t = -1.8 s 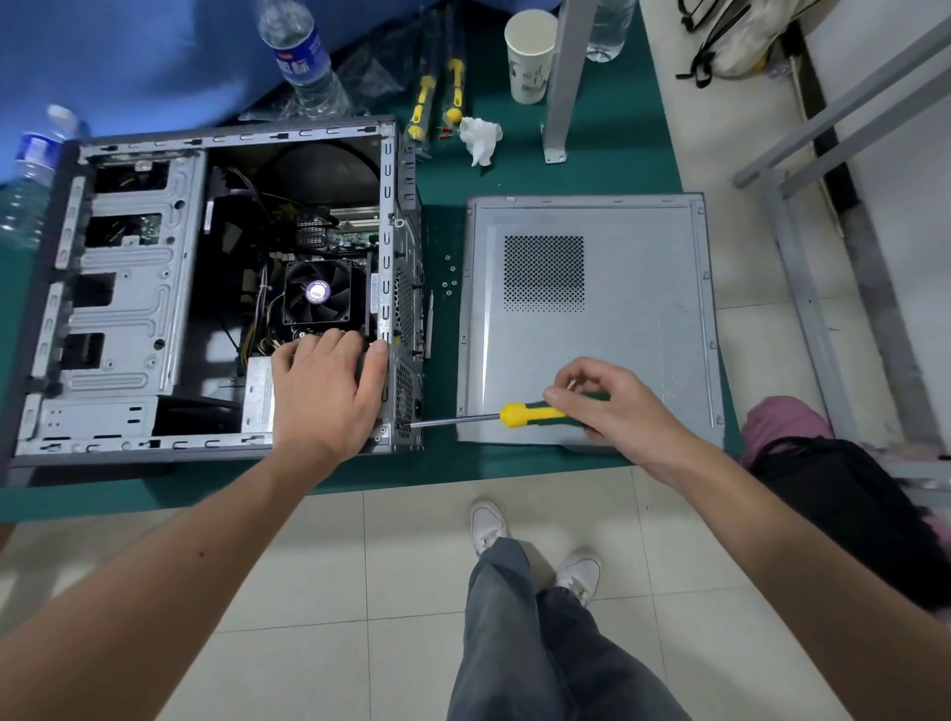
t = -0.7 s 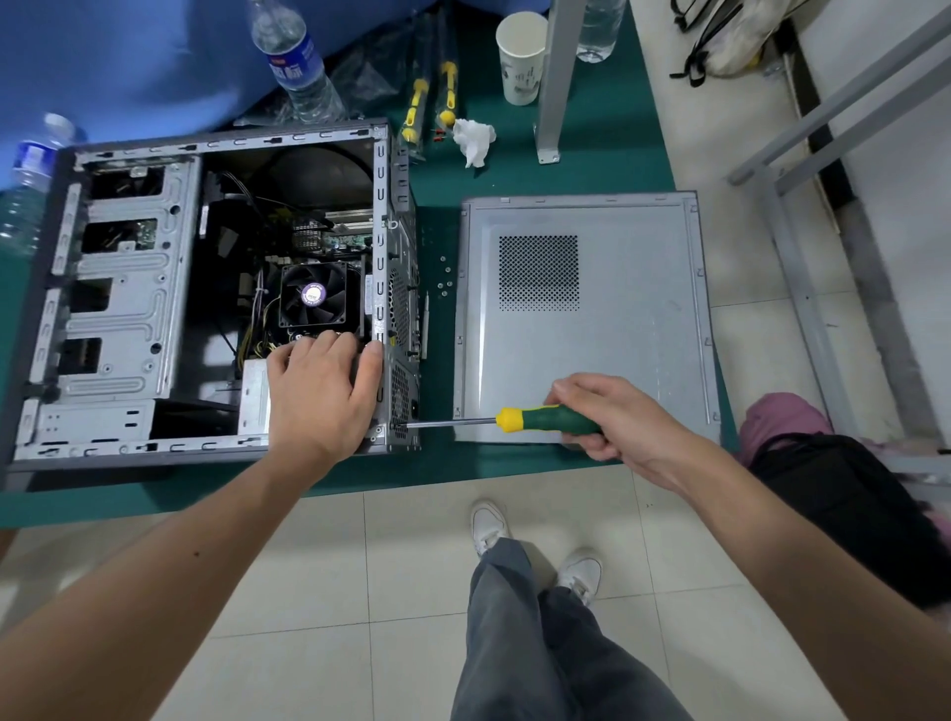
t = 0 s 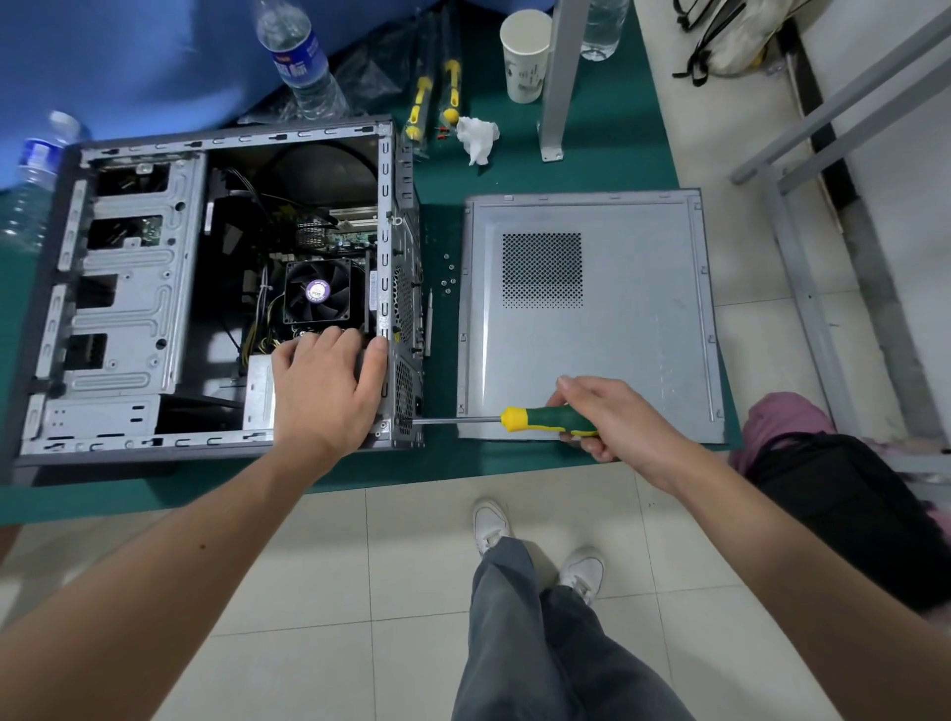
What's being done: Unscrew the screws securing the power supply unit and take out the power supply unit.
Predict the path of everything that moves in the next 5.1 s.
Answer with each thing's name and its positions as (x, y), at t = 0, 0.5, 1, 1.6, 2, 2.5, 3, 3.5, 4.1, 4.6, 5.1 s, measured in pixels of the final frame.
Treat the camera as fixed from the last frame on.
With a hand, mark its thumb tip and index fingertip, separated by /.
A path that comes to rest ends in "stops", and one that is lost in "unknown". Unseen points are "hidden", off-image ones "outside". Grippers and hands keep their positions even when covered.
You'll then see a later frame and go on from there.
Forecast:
green and yellow screwdriver: (519, 419) (518, 411) (518, 413) (521, 412) (521, 415) (523, 415) (555, 384) (483, 328) (474, 278) (487, 273) (490, 378)
left hand: (372, 336)/(358, 379) (373, 338)/(360, 377) (373, 337)/(361, 376) (379, 344)/(363, 346) (406, 434)/(401, 397) (401, 412)/(406, 420) (419, 361)/(433, 365) (441, 357)/(451, 389) (366, 305)/(354, 346) (371, 308)/(360, 355) (383, 310)/(357, 370)
right hand: (554, 389)/(547, 414) (562, 398)/(559, 383) (559, 393)/(554, 386) (567, 401)/(564, 386) (563, 422)/(561, 386) (567, 424)/(565, 387) (558, 428)/(541, 405) (442, 364)/(451, 368) (463, 298)/(466, 313) (472, 294)/(472, 306) (498, 401)/(496, 379)

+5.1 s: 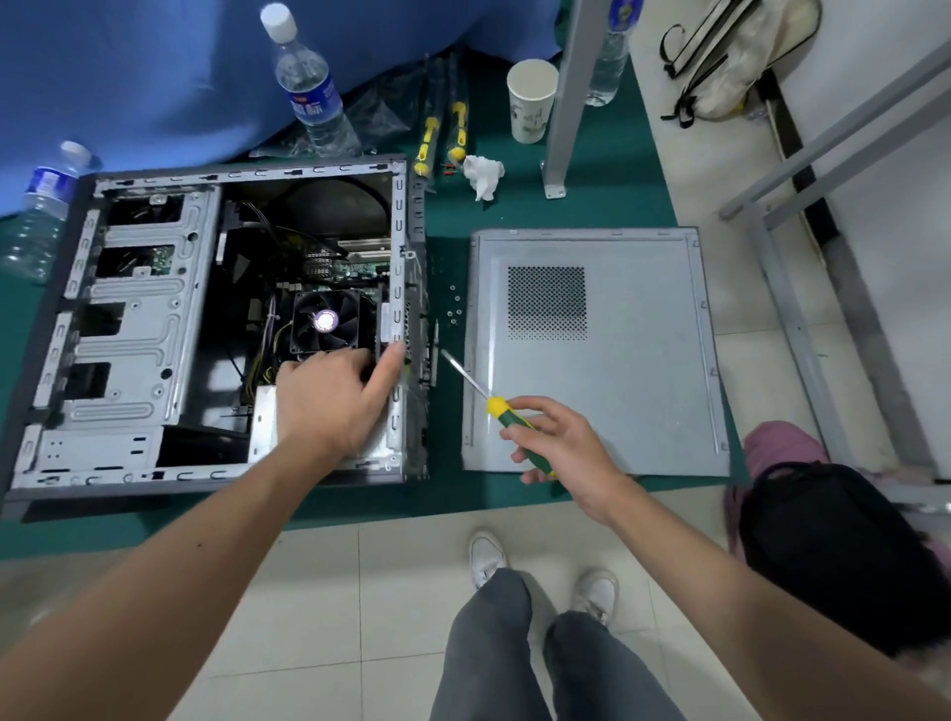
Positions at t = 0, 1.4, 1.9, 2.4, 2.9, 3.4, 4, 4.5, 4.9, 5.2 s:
green and yellow screwdriver: (499, 410) (456, 364) (445, 364) (466, 355) (519, 431) (515, 429) (514, 427) (517, 403) stops
right hand: (507, 433)/(505, 411) (419, 399)/(434, 381) (417, 401)/(424, 377) (445, 394)/(456, 382) (528, 447)/(517, 423) (526, 444)/(513, 422) (525, 443)/(512, 422) (530, 390)/(523, 386) (540, 386)/(541, 386) (545, 389)/(543, 381)

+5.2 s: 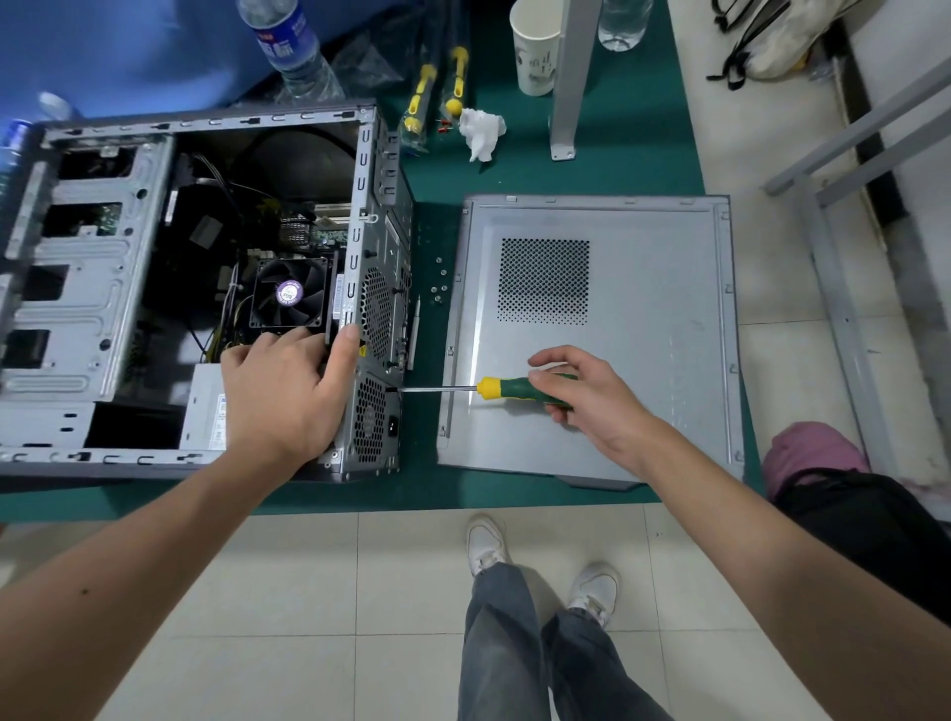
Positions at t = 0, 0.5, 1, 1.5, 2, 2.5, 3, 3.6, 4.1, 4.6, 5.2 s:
green and yellow screwdriver: (492, 388) (492, 393) (492, 390) (491, 388) (492, 389) (492, 385) (511, 412) (428, 379) (409, 369) stops
right hand: (530, 379)/(529, 370) (527, 386)/(530, 361) (530, 389)/(529, 362) (531, 385)/(529, 363) (533, 367)/(526, 377) (534, 381)/(530, 361) (519, 436)/(507, 425) (389, 389)/(392, 400) (384, 387)/(389, 395) stops

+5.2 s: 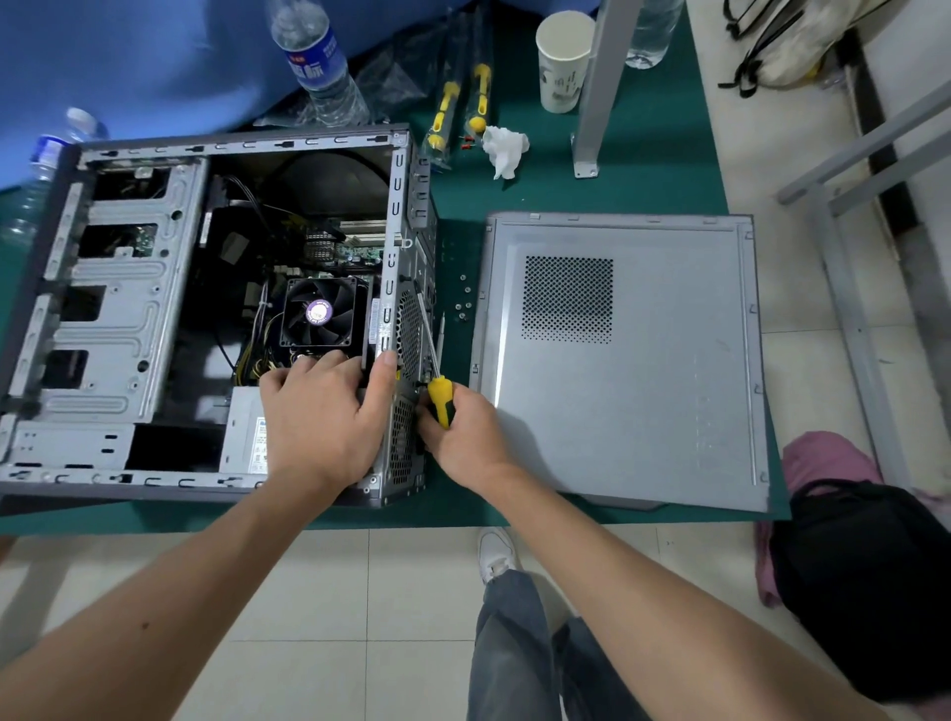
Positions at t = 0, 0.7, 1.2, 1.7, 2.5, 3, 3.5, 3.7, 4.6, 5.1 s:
green and yellow screwdriver: (440, 391) (463, 382) (446, 381) (444, 390) (444, 394) (443, 396) (529, 362) (535, 344) (460, 445) (447, 445)
right hand: (418, 407)/(418, 410) (414, 406)/(434, 400) (411, 408)/(422, 404) (414, 412)/(419, 410) (417, 415)/(421, 413) (421, 418)/(426, 414) (505, 378)/(509, 386) (514, 362)/(519, 368) (411, 478)/(430, 475) (401, 483)/(411, 473)

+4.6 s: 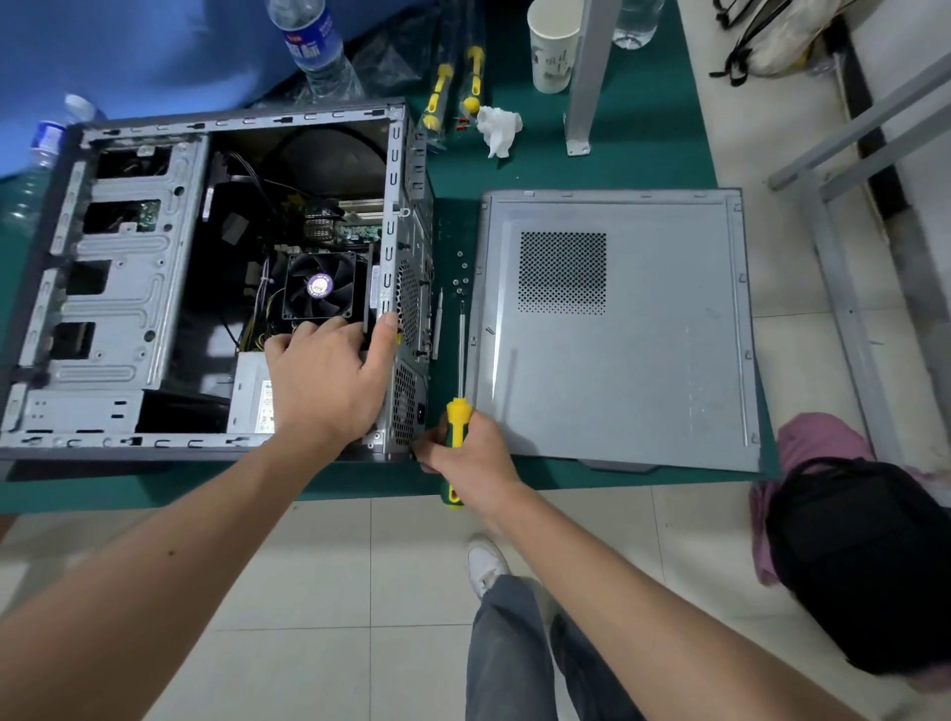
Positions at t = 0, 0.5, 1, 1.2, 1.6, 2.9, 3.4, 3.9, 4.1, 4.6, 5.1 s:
green and yellow screwdriver: (459, 412) (446, 411) (452, 416) (447, 416) (456, 419) (526, 351) stops
grey metal power supply unit: (300, 395) (300, 395) (300, 395) (300, 395) (300, 395) (300, 395) (301, 398) (309, 399) (291, 396) (287, 399) (234, 392)
left hand: (387, 316)/(363, 382) (389, 318)/(369, 382) (388, 317)/(366, 383) (387, 316)/(366, 382) (388, 318)/(366, 381) (380, 314)/(372, 375) (305, 363)/(284, 336) (297, 354)/(290, 344) (268, 344)/(261, 341) (260, 358)/(263, 349) (250, 358)/(246, 338)
right hand: (412, 444)/(431, 440) (402, 448)/(413, 437) (408, 452)/(429, 448) (408, 453)/(430, 450) (422, 448)/(441, 448) (400, 387)/(409, 381) (369, 329)/(408, 373) (376, 330)/(420, 365) (368, 331)/(387, 367) (365, 328)/(386, 366) (277, 320)/(315, 302)

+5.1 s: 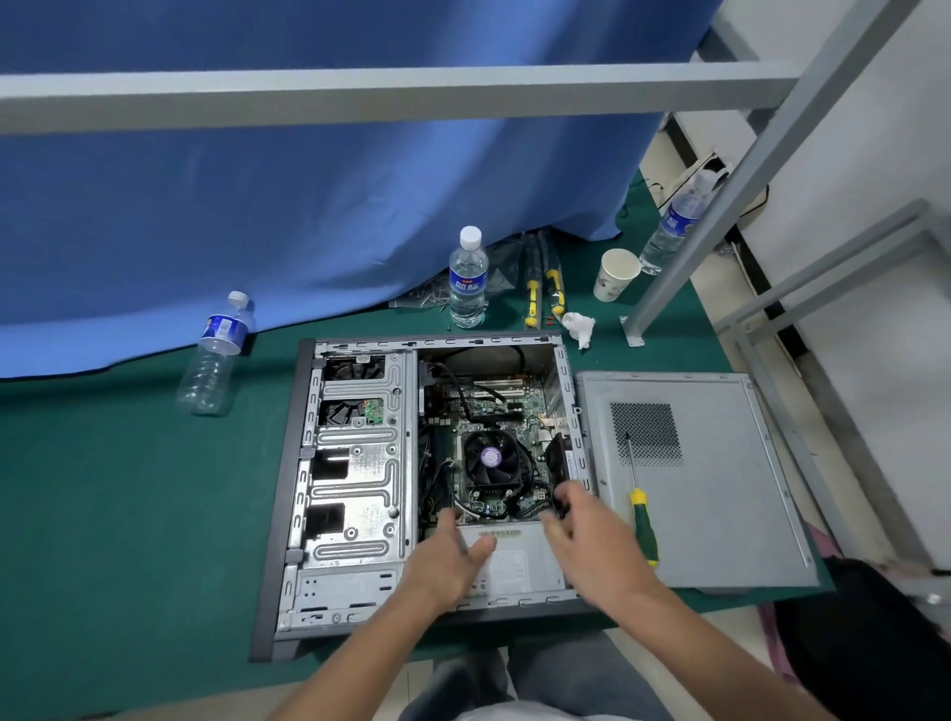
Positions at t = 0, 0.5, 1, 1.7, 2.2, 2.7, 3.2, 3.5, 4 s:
grey metal power supply unit: (508, 562) (503, 560) (502, 553) (501, 538) (501, 531) (499, 518) (494, 523) (495, 514) (564, 460)
left hand: (492, 530)/(456, 507) (503, 527)/(469, 514) (490, 513)/(462, 522) (488, 499)/(463, 504) (485, 487)/(448, 479) (492, 545)/(441, 458) (466, 540)/(445, 472) (466, 538)/(423, 470) (523, 539)/(452, 453)
right hand: (542, 505)/(552, 486) (512, 526)/(525, 519) (508, 516)/(521, 508) (508, 498)/(519, 500) (481, 553)/(505, 464) (495, 547)/(489, 451) (489, 558)/(487, 456) (490, 547)/(487, 439) (565, 503)/(544, 366)

